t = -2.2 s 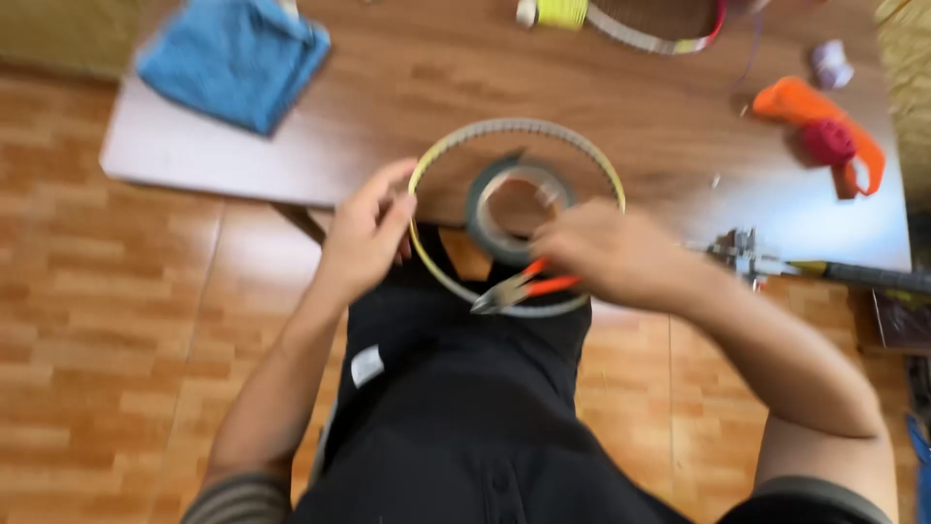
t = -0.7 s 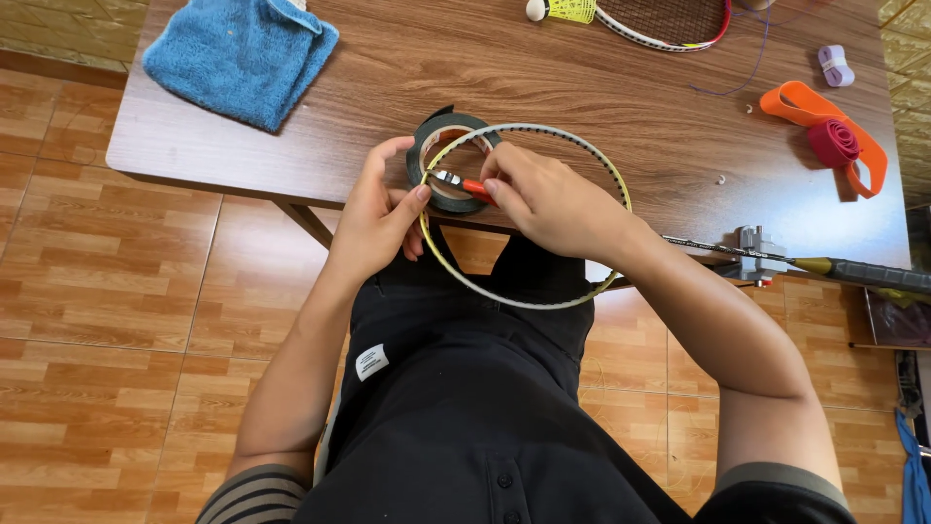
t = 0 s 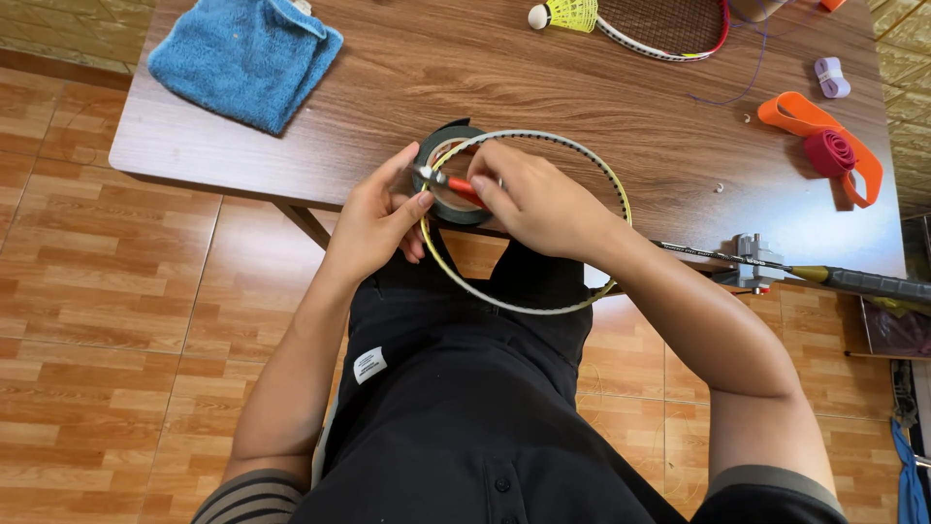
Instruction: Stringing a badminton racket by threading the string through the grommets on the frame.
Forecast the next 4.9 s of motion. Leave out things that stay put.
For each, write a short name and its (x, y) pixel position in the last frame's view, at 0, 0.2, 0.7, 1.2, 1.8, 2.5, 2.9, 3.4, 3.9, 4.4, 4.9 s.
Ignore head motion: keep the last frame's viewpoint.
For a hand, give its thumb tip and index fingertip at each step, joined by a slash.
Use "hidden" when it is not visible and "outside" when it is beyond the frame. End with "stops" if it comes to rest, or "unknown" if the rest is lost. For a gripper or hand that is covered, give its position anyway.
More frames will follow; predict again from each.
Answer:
red-handled cutting pliers: (461, 186) (464, 188) (489, 195) (462, 183) (507, 191) (492, 165) (492, 163) (493, 148) (610, 154) (675, 130) (652, 131)
dark green tape roll: (460, 175) (460, 175) (460, 175) (460, 175) (460, 175) (460, 175) (460, 175) (460, 175) (460, 175) (452, 121) (474, 41)
left hand: (430, 198)/(416, 145) (430, 196)/(416, 145) (428, 193)/(417, 147) (428, 195)/(417, 146) (423, 190)/(427, 155) (431, 184)/(427, 168) (431, 184)/(426, 166) (429, 182)/(424, 165) (448, 116)/(445, 89) (423, 106)/(418, 89) (433, 25)/outside
right hand: (478, 180)/(482, 179) (479, 185)/(486, 187) (504, 195)/(503, 193) (482, 189)/(480, 185) (506, 216)/(518, 181) (495, 187)/(517, 172) (490, 171)/(529, 152) (490, 160)/(526, 138) (604, 180)/(613, 155) (666, 141)/(689, 129) (635, 157)/(668, 109)

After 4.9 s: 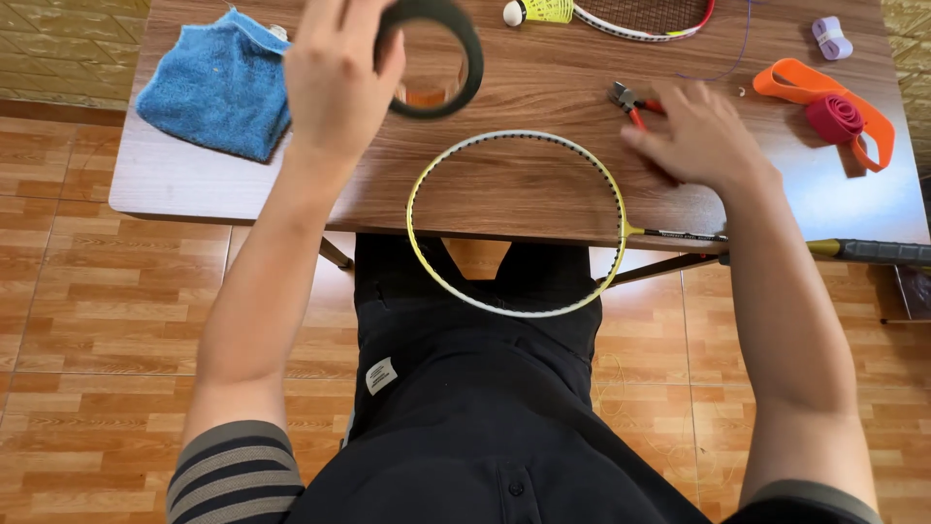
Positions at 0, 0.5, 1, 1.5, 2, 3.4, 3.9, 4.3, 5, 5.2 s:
dark green tape roll: (428, 58) (515, 230) (515, 249) (553, 218) (516, 183) (533, 156) (610, 189) (618, 215) stops
left hand: (400, 41)/(391, 11) (489, 166)/(500, 141) (504, 217)/(547, 226) (441, 187)/(442, 158) (452, 141)/(466, 132) (484, 145)/(491, 132) (484, 141)/(488, 132) (489, 141)/(494, 118) (566, 243)/(597, 205) (569, 238)/(597, 211)
right hand: (624, 145)/(655, 91) (524, 309)/(510, 244) (562, 321)/(536, 293) (595, 293)/(571, 273) (493, 220)/(509, 209) (566, 138)/(550, 123) (673, 194)/(655, 203) (674, 214)/(661, 214) (636, 156)/(667, 109) (639, 151)/(674, 101)

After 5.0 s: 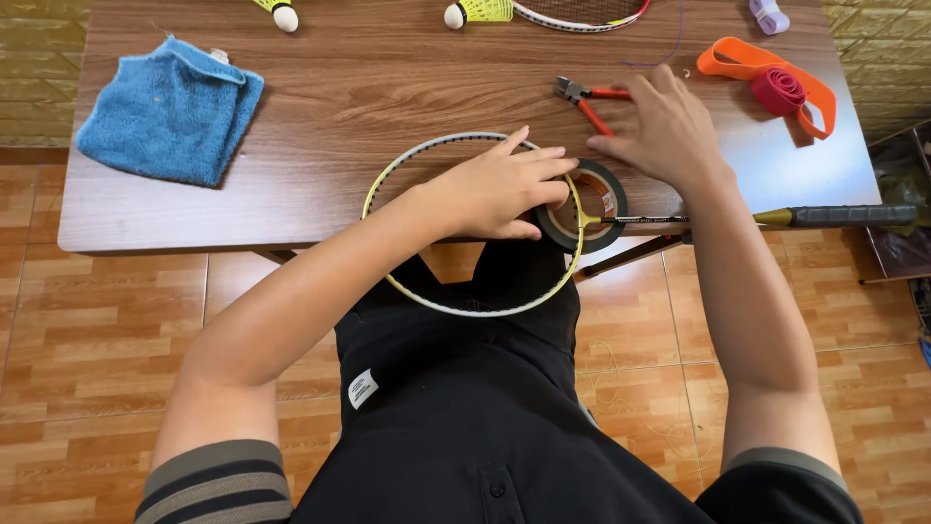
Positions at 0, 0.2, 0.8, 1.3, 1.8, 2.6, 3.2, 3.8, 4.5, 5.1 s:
red-handled cutting pliers: (595, 103) (594, 105) (664, 189) (628, 263) (636, 289) (503, 308) (492, 312) (527, 322) (626, 235) (596, 229)
left hand: (533, 238)/(559, 198) (535, 233)/(560, 204) (534, 231)/(557, 198) (537, 236)/(558, 200) (537, 246)/(549, 212) (401, 294)/(398, 271) (412, 289)/(394, 261) (418, 299)/(402, 267) (544, 271)/(544, 229) (571, 227)/(573, 236)
right hand: (594, 144)/(619, 95) (597, 139)/(626, 86) (677, 209)/(675, 172) (630, 281)/(642, 245) (659, 301)/(635, 280) (514, 314)/(496, 308) (498, 323)/(481, 304) (526, 337)/(524, 311) (632, 238)/(661, 190) (650, 216)/(664, 212)

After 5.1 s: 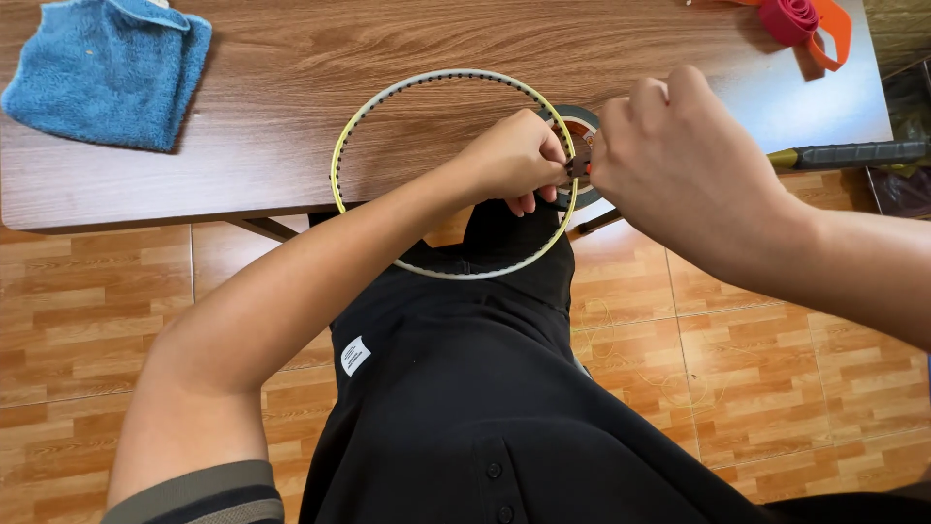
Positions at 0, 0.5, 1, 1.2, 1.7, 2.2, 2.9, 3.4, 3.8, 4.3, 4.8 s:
red-handled cutting pliers: (583, 164) (577, 165) (579, 170) (602, 156) (577, 155) (590, 160) (593, 157) (597, 157) (588, 159) (594, 165) (626, 162)
left hand: (561, 174)/(563, 185) (554, 166)/(557, 177) (555, 164)/(561, 174) (563, 162)/(561, 174) (560, 152)/(559, 171) (560, 153)/(556, 176) (561, 153)/(554, 175) (560, 155)/(553, 174) (557, 155)/(554, 173) (562, 157)/(555, 174) (564, 154)/(556, 172)
right hand: (644, 153)/(660, 147) (636, 159)/(649, 148) (640, 169)/(654, 169) (636, 168)/(675, 143) (630, 159)/(648, 148) (646, 161)/(670, 158) (651, 151)/(668, 145) (652, 142)/(661, 132) (642, 149)/(658, 149) (649, 155)/(664, 148) (626, 156)/(659, 170)

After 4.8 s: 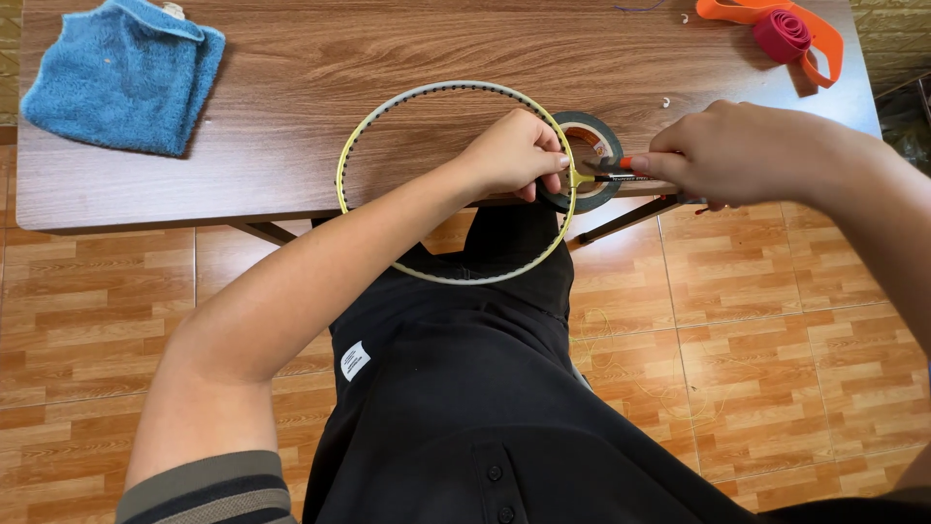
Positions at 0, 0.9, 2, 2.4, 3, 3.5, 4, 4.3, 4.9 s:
red-handled cutting pliers: (628, 164) (597, 59) (685, 234) (772, 235) (745, 217) (718, 195) (694, 194) (727, 202) (787, 190)
left hand: (568, 158)/(560, 175) (455, 90)/(440, 68) (404, 110)/(405, 91) (338, 159)/(344, 150) (353, 167)/(348, 159) (351, 165)/(349, 158) (355, 174)/(356, 126) (355, 176)/(360, 141) (357, 176)/(362, 140)
right hand: (628, 158)/(661, 172) (622, 34)/(594, 75) (690, 251)/(647, 238) (777, 257)/(751, 216) (733, 231)/(736, 206) (688, 199)/(713, 182) (682, 204)/(687, 190) (719, 213)/(714, 201) (790, 197)/(790, 193)

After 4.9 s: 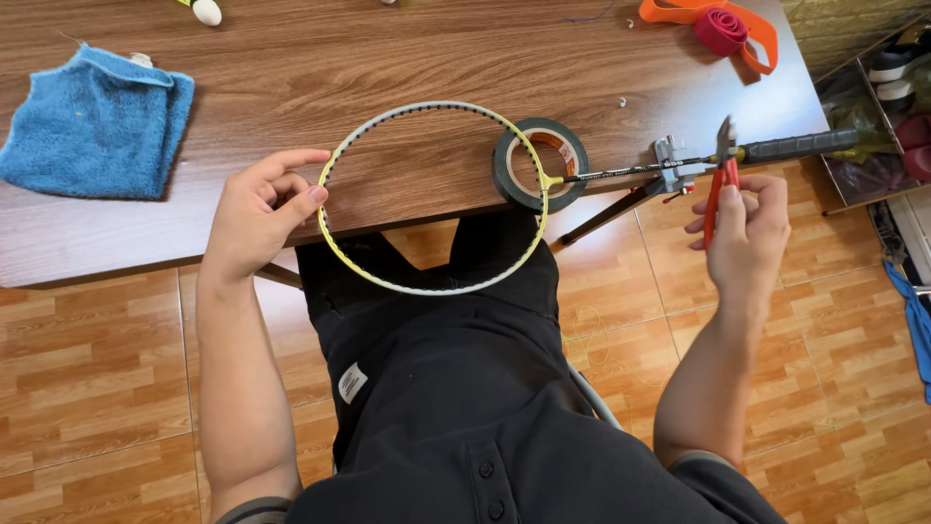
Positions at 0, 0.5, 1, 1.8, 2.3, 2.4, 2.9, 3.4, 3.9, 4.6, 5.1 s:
red-handled cutting pliers: (724, 178) (748, 175) (603, 212) (532, 59) (529, 75) stops
blue microfiber cloth: (99, 125) (99, 125) (99, 125) (99, 125) (99, 125) (110, 112) (278, 329) (303, 369) (407, 410) (321, 384) (361, 188)
left hand: (326, 194)/(328, 159) (324, 195)/(326, 159) (320, 219)/(313, 180) (318, 251)/(342, 259) (176, 151)/(148, 145) (149, 117)/(94, 98) (228, 291)/(234, 284) (264, 375)/(247, 348) (362, 430)/(349, 405) (355, 448)/(381, 460) (297, 123)/(222, 60)
right hand: (737, 185)/(737, 182) (753, 187)/(754, 184) (634, 226)/(623, 194) (536, 79)/(565, 40) (555, 122)/(572, 68) (548, 162)/(557, 120) (437, 389)/(418, 267) (439, 448)/(427, 416) (411, 437)/(377, 402) (413, 428)/(380, 378) (457, 95)/(462, 89)

